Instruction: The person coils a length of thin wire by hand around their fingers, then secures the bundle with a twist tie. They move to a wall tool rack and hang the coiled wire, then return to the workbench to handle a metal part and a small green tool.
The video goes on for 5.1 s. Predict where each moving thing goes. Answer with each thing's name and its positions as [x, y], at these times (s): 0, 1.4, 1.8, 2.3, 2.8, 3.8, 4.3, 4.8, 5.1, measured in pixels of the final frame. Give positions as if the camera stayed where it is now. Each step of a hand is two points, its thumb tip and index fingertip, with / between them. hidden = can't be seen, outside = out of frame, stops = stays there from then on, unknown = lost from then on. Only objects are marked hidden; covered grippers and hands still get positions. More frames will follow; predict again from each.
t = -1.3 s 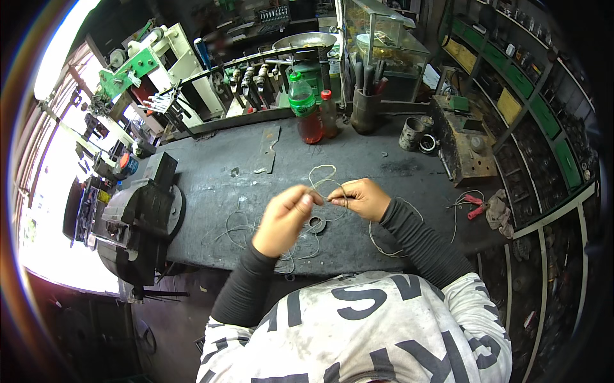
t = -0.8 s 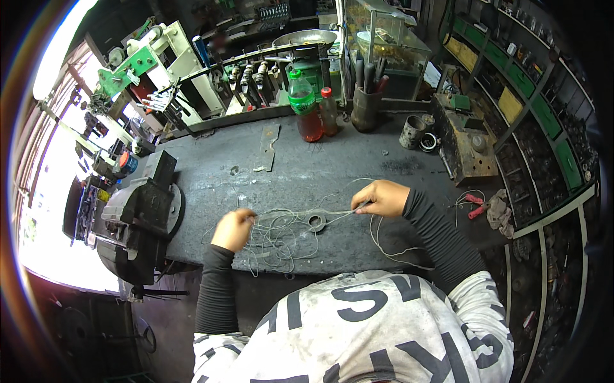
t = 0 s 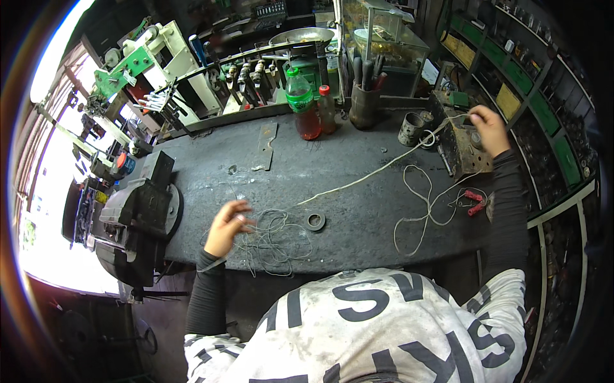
long thin gray wire: [355, 182] [301, 156] [329, 81] [415, 173] [300, 212] [373, 145] [395, 156] [366, 225] [349, 241]
left hand: [241, 218]/[245, 202] [278, 196]/[275, 199] [183, 169]/[179, 168] [241, 186]/[241, 182] [296, 194]/[295, 191] [157, 195]/[156, 201] [203, 207]/[202, 182] [324, 190]/[327, 181] [342, 214]/[333, 209]
right hand: [472, 117]/[470, 116] [336, 138]/[336, 153] [543, 52]/[533, 50] [480, 174]/[482, 171] [312, 209]/[307, 211] [444, 141]/[441, 137] [436, 152]/[432, 148] [403, 230]/[397, 224] [383, 257]/[376, 251]

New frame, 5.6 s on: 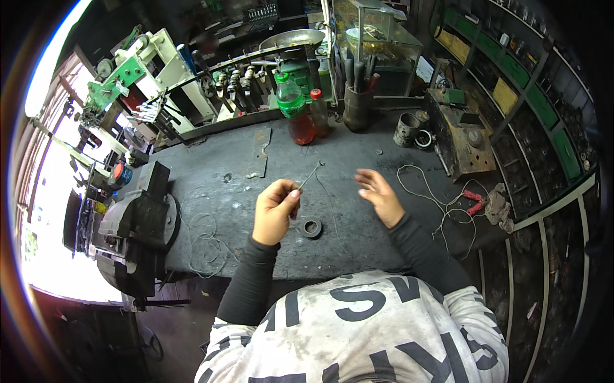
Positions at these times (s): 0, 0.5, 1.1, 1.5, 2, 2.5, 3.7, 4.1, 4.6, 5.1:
long thin gray wire: [313, 173] [311, 187] [311, 184] [312, 198] [319, 179] [355, 104] [335, 127] [410, 182] [279, 168] [319, 116]
left hand: [297, 191]/[299, 191] [269, 208]/[260, 195] [309, 187]/[306, 184] [297, 208]/[299, 211] [245, 203]/[240, 203] [234, 189]/[241, 179] [234, 201]/[235, 204] [192, 180]/[191, 186] [271, 173]/[270, 180] [235, 172]/[233, 173]
right hand: [362, 189]/[360, 170] [315, 178]/[308, 186] [317, 182]/[318, 184] [330, 199]/[326, 195] [381, 168]/[378, 164] [515, 49]/[512, 49] [398, 99]/[400, 95] [475, 135]/[474, 132] [284, 169]/[282, 164] [420, 76]/[420, 81]

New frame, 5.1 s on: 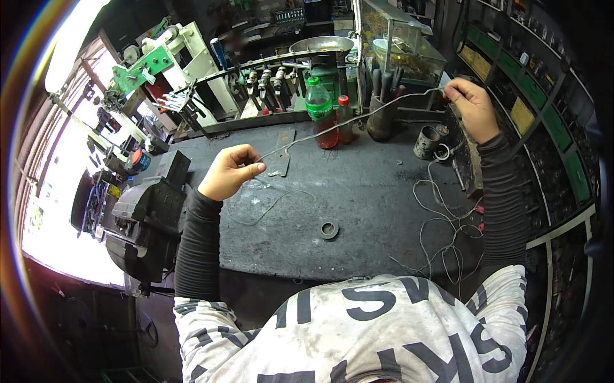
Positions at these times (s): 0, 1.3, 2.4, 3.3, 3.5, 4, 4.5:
long thin gray wire: [350, 121] [379, 170] [348, 188] [341, 185] [340, 185] [287, 215] [369, 236]
left hand: [263, 166]/[260, 167] [329, 195]/[323, 190] [315, 214]/[317, 215] [251, 222]/[252, 224] [246, 227]/[248, 228] [235, 213]/[238, 218] [194, 187]/[198, 191]
right hand: [445, 91]/[444, 95] [345, 196]/[346, 195] [384, 172]/[377, 171] [379, 175]/[374, 176] [388, 170]/[383, 168] [359, 221]/[330, 210] [415, 180]/[420, 184]

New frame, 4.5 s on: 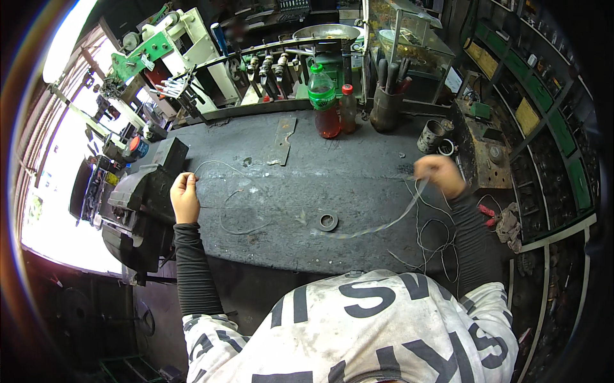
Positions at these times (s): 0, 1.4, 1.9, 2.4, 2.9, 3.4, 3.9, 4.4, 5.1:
long thin gray wire: [369, 231] [326, 156] [365, 107] [436, 204] [439, 219] [436, 219] [415, 220] [292, 216] [282, 196]
left hand: [190, 176]/[195, 180] [278, 181]/[278, 182] [266, 180]/[269, 187] [307, 162]/[320, 160] [361, 208]/[373, 203] [298, 193]/[325, 187] [263, 181]/[285, 176] [277, 168]/[286, 158] [282, 211]/[309, 199]
right hand: [418, 175]/[423, 179] [376, 131]/[376, 131] [462, 118]/[462, 119] [366, 231]/[362, 207] [365, 223]/[360, 215] [366, 192]/[355, 162] [295, 214]/[293, 213] [312, 242]/[313, 237] [294, 177]/[290, 177]

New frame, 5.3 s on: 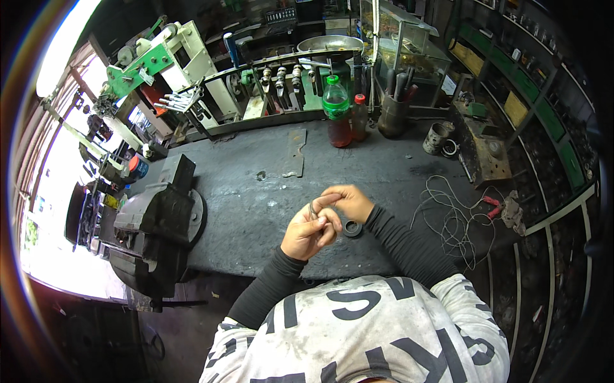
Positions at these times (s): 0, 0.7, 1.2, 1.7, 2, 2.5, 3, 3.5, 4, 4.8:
long thin gray wire: [313, 211] [313, 211] [324, 224] [333, 227] [311, 212] [334, 229] [330, 222] [328, 199] [317, 181] [335, 221]
left hand: [321, 214]/[335, 194] [268, 201]/[340, 192] [279, 208]/[349, 216] [317, 231]/[350, 217] [281, 202]/[338, 198] [307, 222]/[356, 222] [312, 228]/[343, 212] [333, 217]/[339, 194] [333, 208]/[339, 175] [335, 243]/[344, 223]
right hand: [326, 201]/[321, 201] [326, 218]/[323, 216] [330, 203]/[328, 203] [339, 224]/[338, 218] [328, 218]/[320, 218] [335, 204]/[336, 202] [341, 204]/[340, 200] [348, 230]/[344, 227] [341, 248]/[335, 245] [365, 213]/[368, 209]

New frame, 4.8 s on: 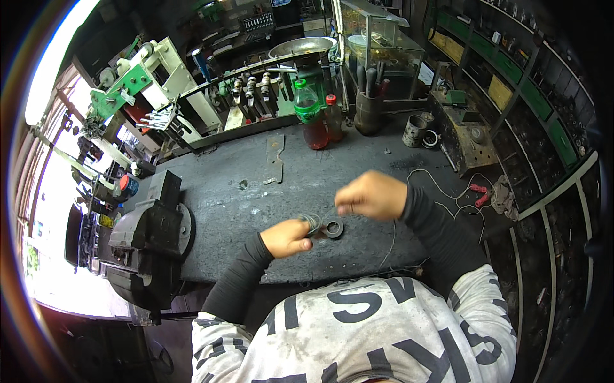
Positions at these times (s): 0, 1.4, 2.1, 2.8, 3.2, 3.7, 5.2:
long thin gray wire: [310, 224] [315, 217] [287, 181] [282, 157] [324, 211] [308, 200] [383, 185]
left hand: [310, 245]/[322, 224] [262, 222]/[348, 219] [215, 192]/[328, 166] [229, 174]/[324, 142] [302, 225]/[342, 217] [320, 232]/[327, 195] [310, 161]/[425, 183]
right hand: [339, 214]/[342, 209] [336, 183]/[330, 179] [314, 214]/[309, 218] [326, 211]/[319, 207] [348, 187]/[344, 188] [342, 224]/[341, 223] [406, 206]/[397, 209]

